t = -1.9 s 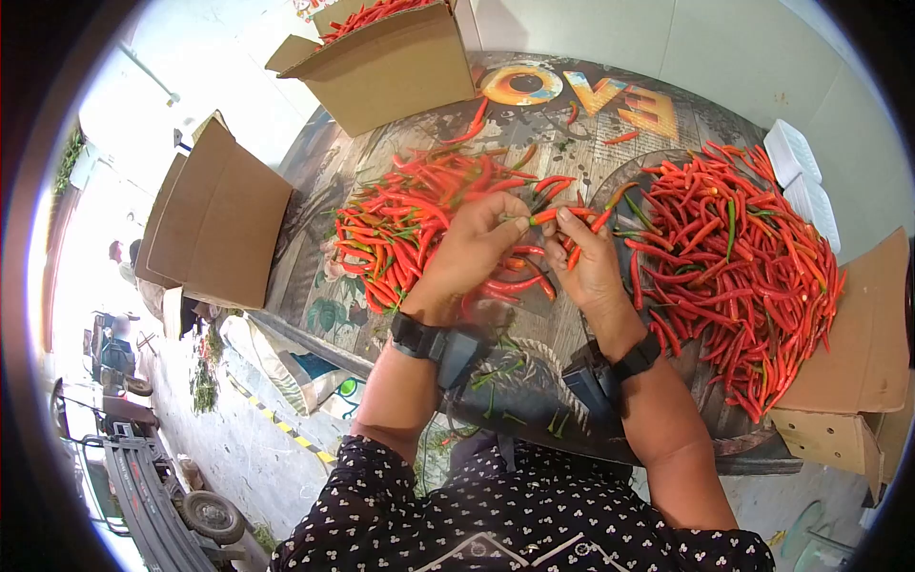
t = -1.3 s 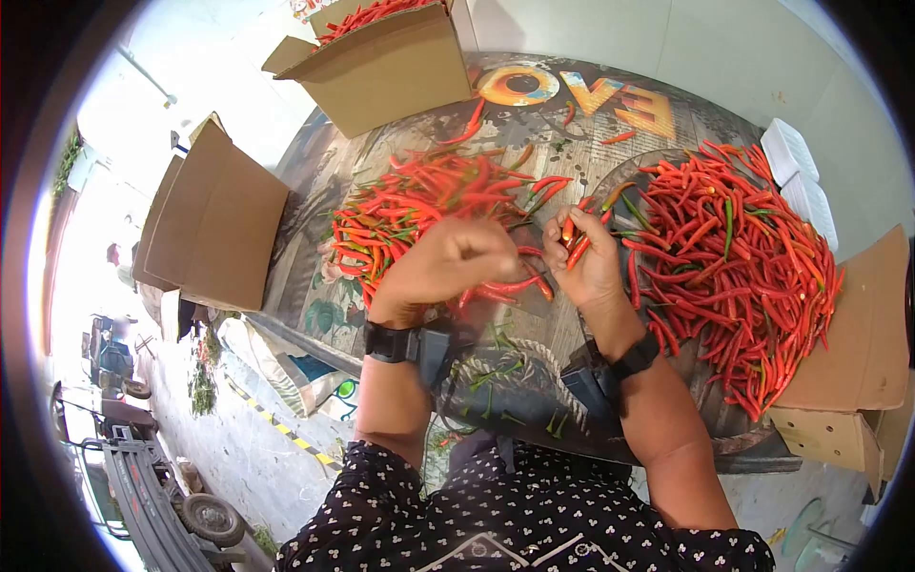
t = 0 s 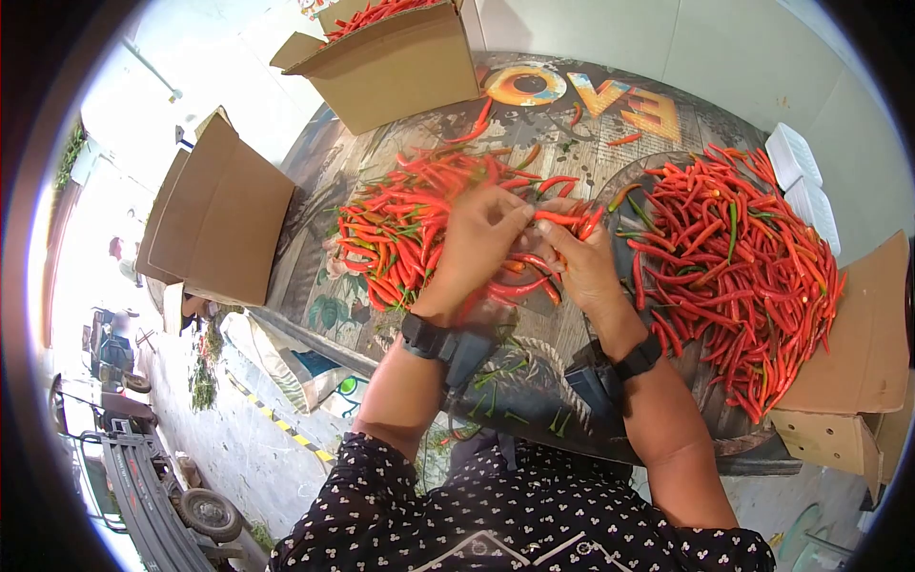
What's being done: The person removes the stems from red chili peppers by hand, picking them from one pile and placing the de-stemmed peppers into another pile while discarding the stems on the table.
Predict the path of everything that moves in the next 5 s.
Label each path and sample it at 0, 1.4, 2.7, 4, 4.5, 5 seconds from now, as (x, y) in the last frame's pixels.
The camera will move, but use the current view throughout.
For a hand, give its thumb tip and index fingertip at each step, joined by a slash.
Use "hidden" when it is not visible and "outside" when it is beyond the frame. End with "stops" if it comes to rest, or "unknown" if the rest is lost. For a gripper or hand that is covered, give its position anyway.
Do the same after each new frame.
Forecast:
left hand: (526, 208)/(521, 213) (510, 230)/(497, 246) (510, 209)/(507, 211) (514, 237)/(510, 245) (524, 232)/(521, 232) (519, 264)/(516, 248)
right hand: (541, 226)/(540, 214) (577, 209)/(568, 219) (569, 210)/(559, 211) (577, 205)/(566, 209) (565, 210)/(559, 210) (576, 205)/(569, 213)

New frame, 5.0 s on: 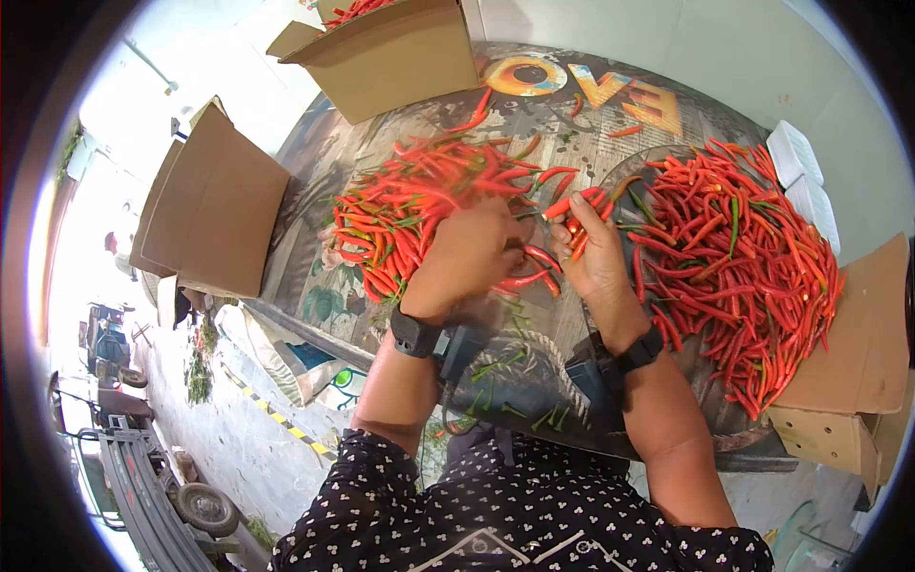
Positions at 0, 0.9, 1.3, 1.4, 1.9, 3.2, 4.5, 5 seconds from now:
left hand: (518, 254)/(516, 238) (524, 226)/(521, 219) (522, 226)/(518, 227) (522, 225)/(518, 226) (525, 231)/(519, 230) (525, 236)/(517, 241) (527, 206)/(522, 205) (529, 210)/(525, 214)
right hand: (578, 195)/(570, 203) (546, 214)/(544, 206) (555, 208)/(554, 202) (554, 209)/(553, 203) (561, 207)/(556, 201) (584, 198)/(573, 205) (559, 207)/(563, 198) (565, 204)/(566, 196)

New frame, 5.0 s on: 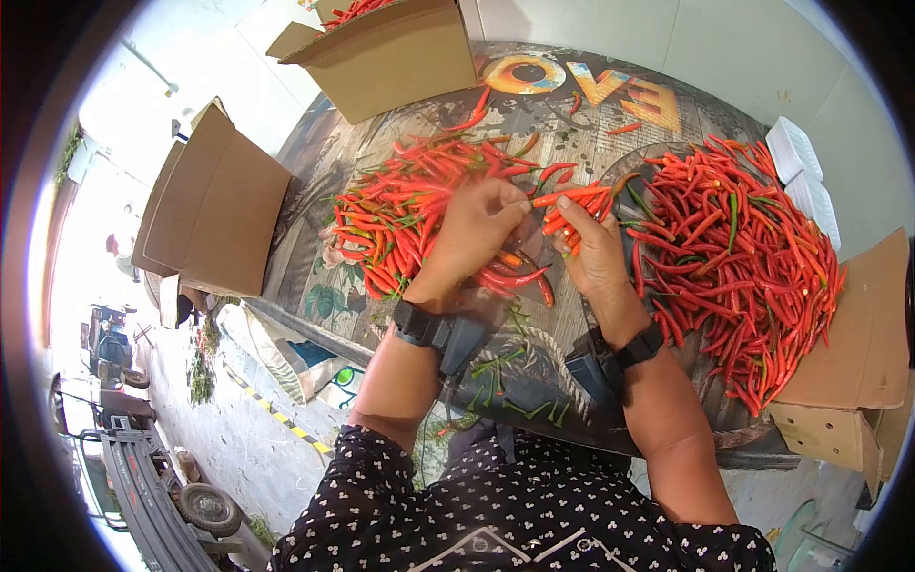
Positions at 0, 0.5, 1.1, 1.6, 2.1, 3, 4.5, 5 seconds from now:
bunch of red chili peppers: (578, 216) (579, 214) (575, 206) (747, 142) hidden hidden hidden hidden
bunch of red chili peppers: hidden hidden hidden hidden hidden (558, 202) (596, 211) (592, 216)
left hand: (527, 206)/(524, 211) (527, 207)/(528, 209) (536, 272)/(525, 282) (501, 208)/(499, 218) (478, 176)/(478, 187) (522, 214)/(516, 213) (535, 186)/(536, 181) (527, 215)/(537, 202)
right hand: (563, 200)/(564, 193) (567, 197)/(568, 192) (564, 196)/(561, 192) (730, 152)/(746, 156) (646, 147)/(638, 128) (546, 205)/(545, 197) (596, 177)/(587, 192) (582, 185)/(577, 198)

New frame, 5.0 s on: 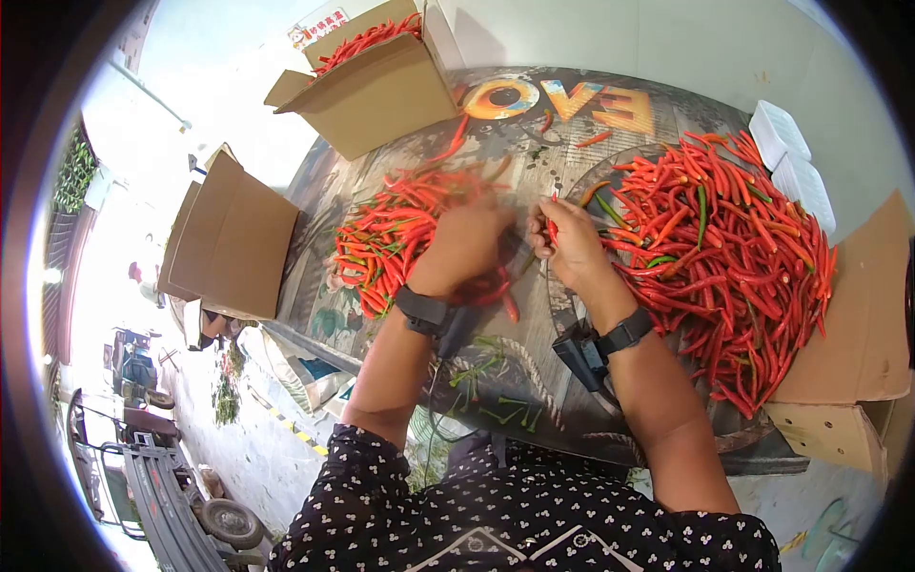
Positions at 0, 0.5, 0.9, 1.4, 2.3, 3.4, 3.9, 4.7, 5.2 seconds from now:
bunch of red chili peppers: (552, 229) (540, 243) (541, 236) (532, 235) (545, 231) (539, 229) (546, 224) (547, 227) (540, 228)
red chili pepper: hidden (515, 203) (523, 212) (518, 223) hidden hidden hidden hidden hidden
red chili pepper: hidden hidden hidden hidden hidden (508, 219) (515, 215) (541, 231) hidden
left hand: (494, 235)/(503, 221) (488, 223)/(487, 220) (496, 235)/(493, 237) (499, 242)/(498, 241) (484, 253)/(478, 245) (484, 230)/(485, 227) (487, 235)/(488, 236) (468, 242)/(477, 225) (475, 243)/(471, 230)
right hand: (540, 200)/(535, 214) (521, 209)/(519, 224) (529, 205)/(523, 214) (528, 205)/(518, 219) (543, 197)/(530, 212) (516, 213)/(510, 222) (523, 209)/(515, 209) (542, 198)/(535, 215) (520, 215)/(519, 217)

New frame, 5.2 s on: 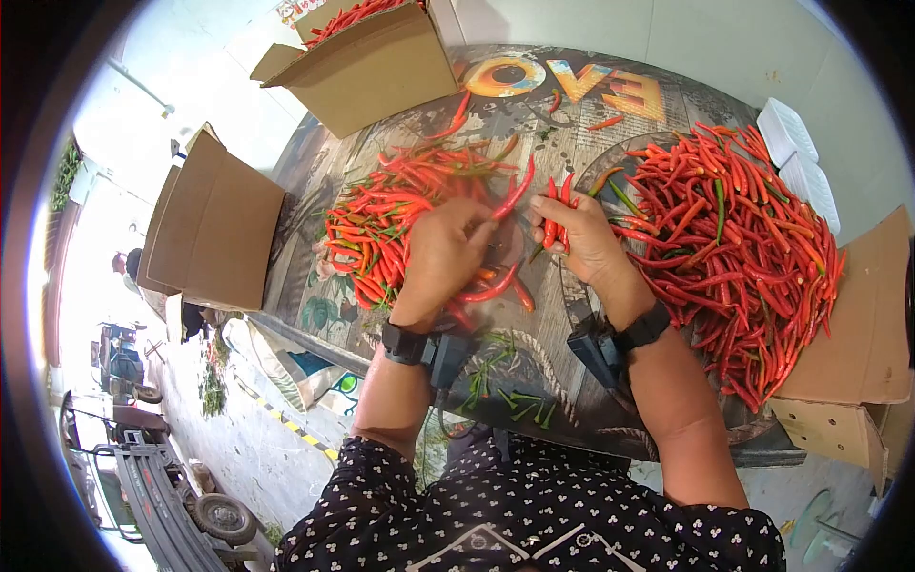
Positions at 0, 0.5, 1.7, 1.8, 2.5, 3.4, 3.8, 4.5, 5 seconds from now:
bunch of red chili peppers: (558, 214) (562, 209) (564, 206) (570, 205) (559, 215) (558, 215) (557, 207) (550, 215) (543, 226)
curved red chili pepper: (518, 193) (536, 201) hidden hidden hidden hidden hidden hidden hidden
curved red chili pepper: hidden (508, 195) (508, 195) (508, 195) (510, 201) (532, 202) (531, 204) (532, 218) (530, 224)
left hand: (485, 227)/(481, 214) (506, 233)/(507, 227) (485, 221)/(488, 228) (487, 228)/(490, 241) (489, 220)/(487, 213) (506, 225)/(503, 217) (497, 220)/(494, 221) (469, 194)/(471, 198) (493, 213)/(497, 211)
right hand: (537, 199)/(534, 202) (540, 196)/(541, 199) (549, 188)/(546, 196) (560, 181)/(554, 191) (549, 190)/(542, 195) (547, 185)/(537, 197) (542, 191)/(539, 195) (545, 200)/(534, 202) (536, 188)/(520, 199)

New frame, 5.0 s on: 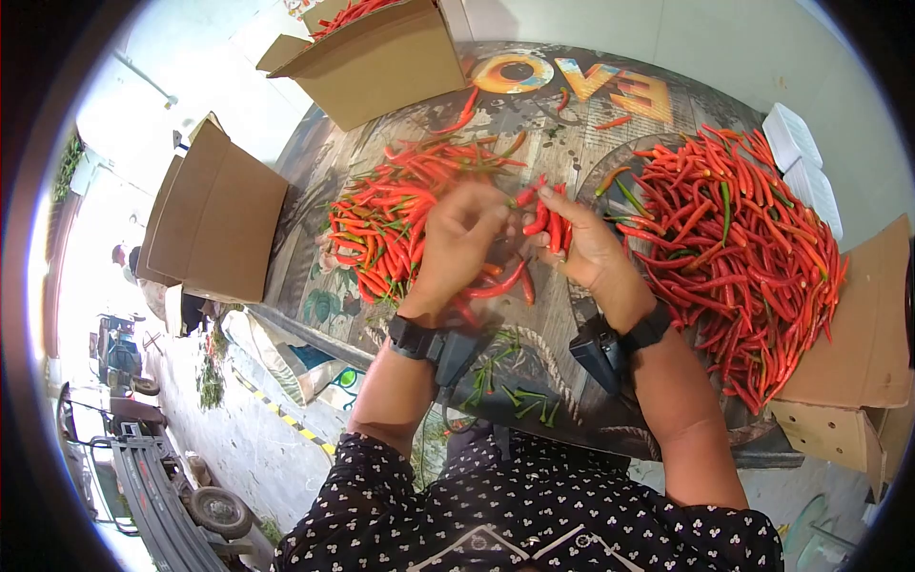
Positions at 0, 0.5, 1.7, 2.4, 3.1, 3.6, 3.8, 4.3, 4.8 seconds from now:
bunch of red chili peppers: (552, 223) (558, 213) (545, 193) (523, 183) (676, 112) hidden hidden hidden hidden
left hand: (503, 209)/(506, 207) (515, 219)/(516, 218) (480, 197)/(482, 198) (495, 200)/(508, 200) (497, 207)/(501, 215) (495, 208)/(500, 222) (468, 215)/(477, 230) (343, 370)/(344, 382) (362, 375)/(361, 371)
right hand: (546, 185)/(530, 196) (550, 195)/(545, 195) (538, 165)/(527, 178) (506, 183)/(506, 181) (658, 130)/(660, 130) (716, 255)/(712, 223) (662, 333)/(661, 311) (660, 299)/(665, 288) (607, 294)/(605, 264)

